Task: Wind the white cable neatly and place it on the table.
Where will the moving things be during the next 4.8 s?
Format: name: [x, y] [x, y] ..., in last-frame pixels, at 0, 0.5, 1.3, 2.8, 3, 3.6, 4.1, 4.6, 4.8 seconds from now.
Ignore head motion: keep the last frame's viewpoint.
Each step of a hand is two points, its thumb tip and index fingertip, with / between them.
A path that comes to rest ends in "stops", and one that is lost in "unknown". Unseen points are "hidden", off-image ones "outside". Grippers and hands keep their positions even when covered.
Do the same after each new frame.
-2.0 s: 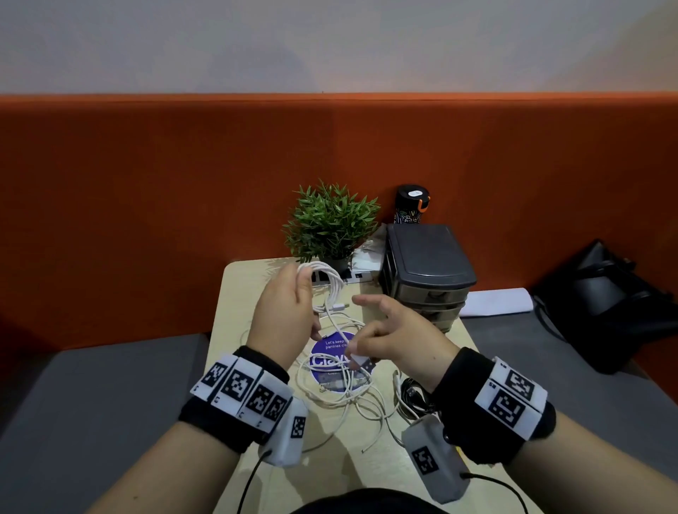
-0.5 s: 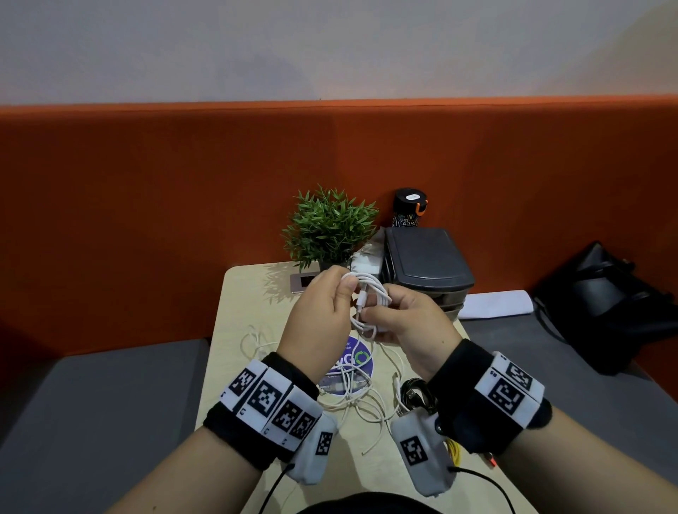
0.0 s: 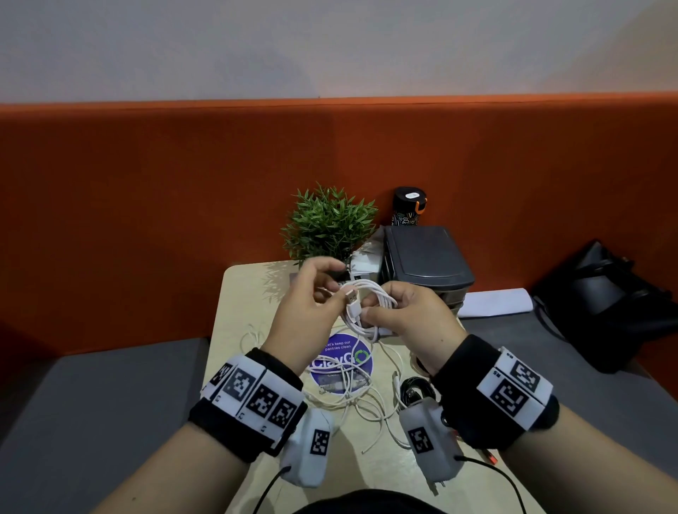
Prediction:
white cable: [368, 305] [365, 309] [366, 328] [386, 471] stops
white cable: [352, 392] [352, 392] [352, 392] [341, 376] [349, 377] [365, 309] [377, 302] [381, 301] [393, 274]
thin white cable: [355, 387] [355, 387] [355, 387] [355, 387] [354, 375] [359, 371] [346, 377] stops
left hand: [346, 286]/[352, 274] [356, 307]/[356, 301] [345, 312]/[337, 292] [324, 405]/[340, 409] [328, 384]/[335, 377] [322, 339]/[316, 319] [299, 339]/[294, 355] [317, 339]/[315, 362] [334, 321]/[332, 346]
right hand: [360, 316]/[364, 311] [358, 307]/[360, 306] [365, 328]/[361, 324] [373, 410]/[357, 379] [363, 372]/[354, 370] [393, 284]/[383, 258] [453, 250]/[439, 235] [403, 293]/[398, 262] [350, 318]/[338, 301]

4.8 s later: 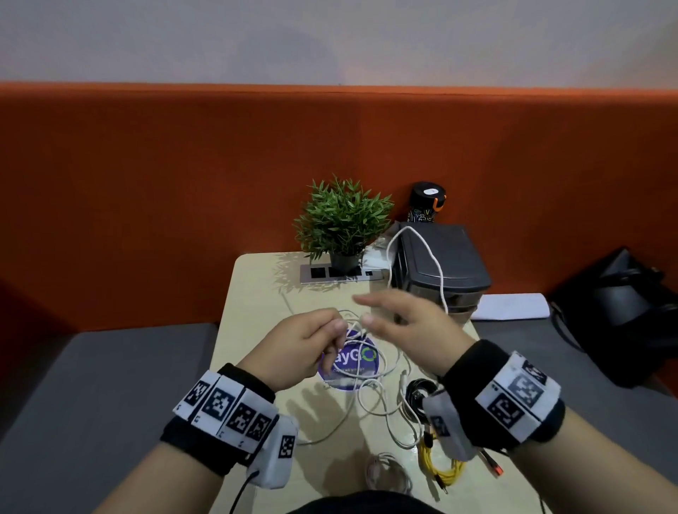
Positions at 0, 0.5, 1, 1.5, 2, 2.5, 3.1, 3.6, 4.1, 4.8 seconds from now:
white cable: [408, 276] [359, 273] [390, 309] [374, 331] [371, 272] [358, 267] [342, 271] [340, 268] [358, 258] [338, 285]
left hand: [343, 319]/[339, 345] [204, 252]/[224, 272] [260, 288]/[276, 301] [372, 305]/[378, 265] [317, 277]/[330, 279] [305, 254]/[321, 251] [318, 260]/[333, 257] [301, 252]/[318, 261] [303, 248]/[314, 255] [309, 291]/[301, 264]
right hand: [359, 317]/[348, 299] [425, 281]/[432, 295] [478, 243]/[473, 260] [380, 292]/[366, 301] [460, 231]/[444, 234] [414, 269]/[416, 250] [348, 285]/[354, 290] [355, 300]/[353, 287] [308, 320]/[311, 325] [359, 287]/[346, 293]

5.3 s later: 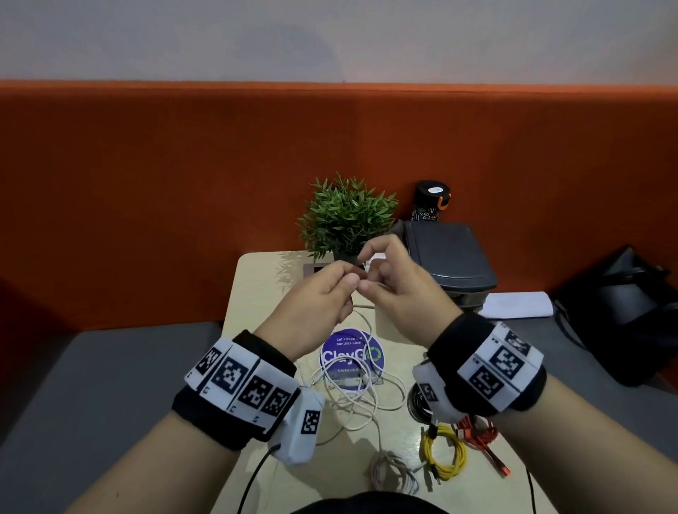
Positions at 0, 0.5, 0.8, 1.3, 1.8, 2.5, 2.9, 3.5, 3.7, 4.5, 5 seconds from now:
white cable: [360, 291] [354, 276] [345, 270] [315, 264] [340, 266] [313, 257] [311, 241] [341, 253] [358, 226] [298, 222] [339, 262]
left hand: [353, 271]/[370, 281] [346, 262]/[356, 294] [329, 237]/[366, 242] [296, 219]/[319, 208] [324, 245]/[343, 262] [307, 223]/[322, 223] [305, 212]/[315, 206] [345, 244]/[356, 253] [337, 234]/[346, 261] [306, 219]/[323, 204] [353, 266]/[333, 284]
right hand: [355, 278]/[359, 262] [364, 254]/[343, 255] [357, 253]/[330, 255] [330, 307]/[308, 293] [346, 264]/[342, 266] [325, 285]/[307, 288] [328, 292]/[310, 289] [340, 264]/[358, 281] [381, 217]/[377, 234] [319, 305]/[298, 274] [351, 261]/[355, 264]

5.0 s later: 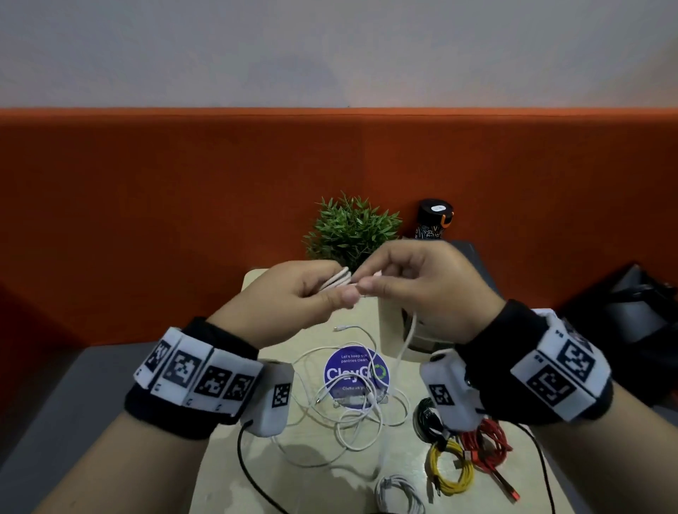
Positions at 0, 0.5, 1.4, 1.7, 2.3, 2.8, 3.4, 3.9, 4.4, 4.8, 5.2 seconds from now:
white cable: [344, 282] [340, 268] [303, 245] [325, 261] [347, 263] [309, 244] [338, 265] [346, 281] [344, 275] [342, 269] [350, 282]
left hand: [358, 286]/[339, 303] [324, 246]/[343, 252] [311, 235]/[323, 222] [331, 258]/[346, 255] [331, 241]/[355, 243] [318, 235]/[328, 219] [351, 268]/[362, 268] [340, 272]/[368, 274] [310, 239]/[364, 261] [332, 268]/[349, 270] [332, 270]/[347, 280]
right hand: [356, 281]/[360, 284] [355, 273]/[339, 237] [320, 327]/[307, 317] [329, 315]/[338, 320] [355, 283]/[334, 271] [337, 316]/[325, 330] [344, 303]/[350, 327] [387, 260]/[374, 239] [382, 273]/[364, 252] [377, 287]/[358, 283] [363, 294]/[352, 291]

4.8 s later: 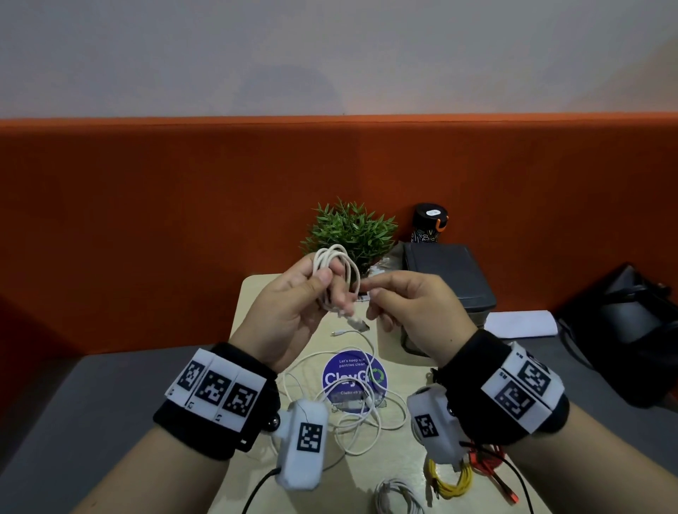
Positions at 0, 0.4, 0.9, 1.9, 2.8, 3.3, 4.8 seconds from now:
white cable: [337, 273] [345, 286] [357, 300] [359, 292] [346, 288] [351, 288] [363, 291]
left hand: [327, 272]/[343, 274] [327, 275]/[341, 284] [343, 284]/[355, 304] [345, 281]/[353, 292] [331, 266]/[329, 290] [338, 269]/[331, 294] [348, 271]/[349, 282]
right hand: [372, 290]/[354, 287] [358, 297]/[347, 295] [391, 269]/[386, 263] [360, 301]/[355, 283] [351, 303]/[366, 314] [375, 297]/[377, 298] [367, 297]/[347, 276]

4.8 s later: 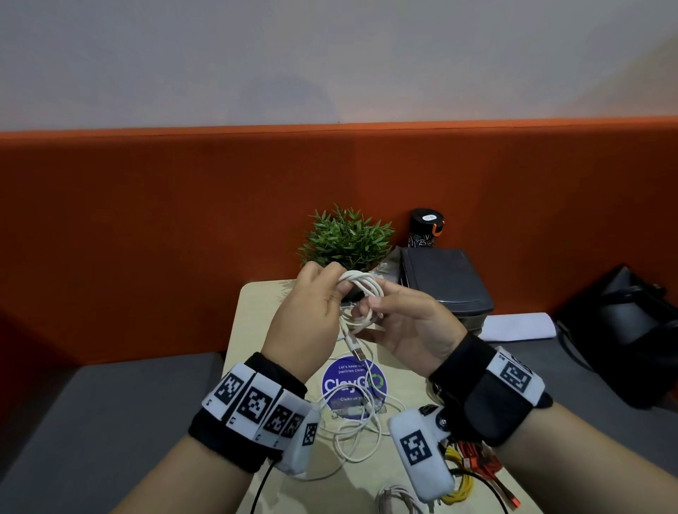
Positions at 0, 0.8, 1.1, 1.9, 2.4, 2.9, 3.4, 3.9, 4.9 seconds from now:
white cable: [360, 297] [364, 289] [361, 282] [361, 286] [357, 286] [357, 292] [360, 294] [339, 289] [345, 269]
left hand: [345, 278]/[347, 289] [348, 278]/[361, 281] [344, 274]/[357, 272] [344, 274]/[344, 290] [344, 273]/[344, 290] [342, 279]/[345, 291] [340, 281]/[347, 286] [319, 273]/[324, 274] [331, 267]/[346, 283]
right hand: [365, 303]/[345, 283] [358, 299]/[361, 274] [356, 302]/[368, 267] [356, 294]/[348, 291] [358, 292]/[347, 291] [356, 302]/[342, 284] [356, 308]/[360, 270] [370, 323]/[373, 299] [367, 300]/[396, 290]

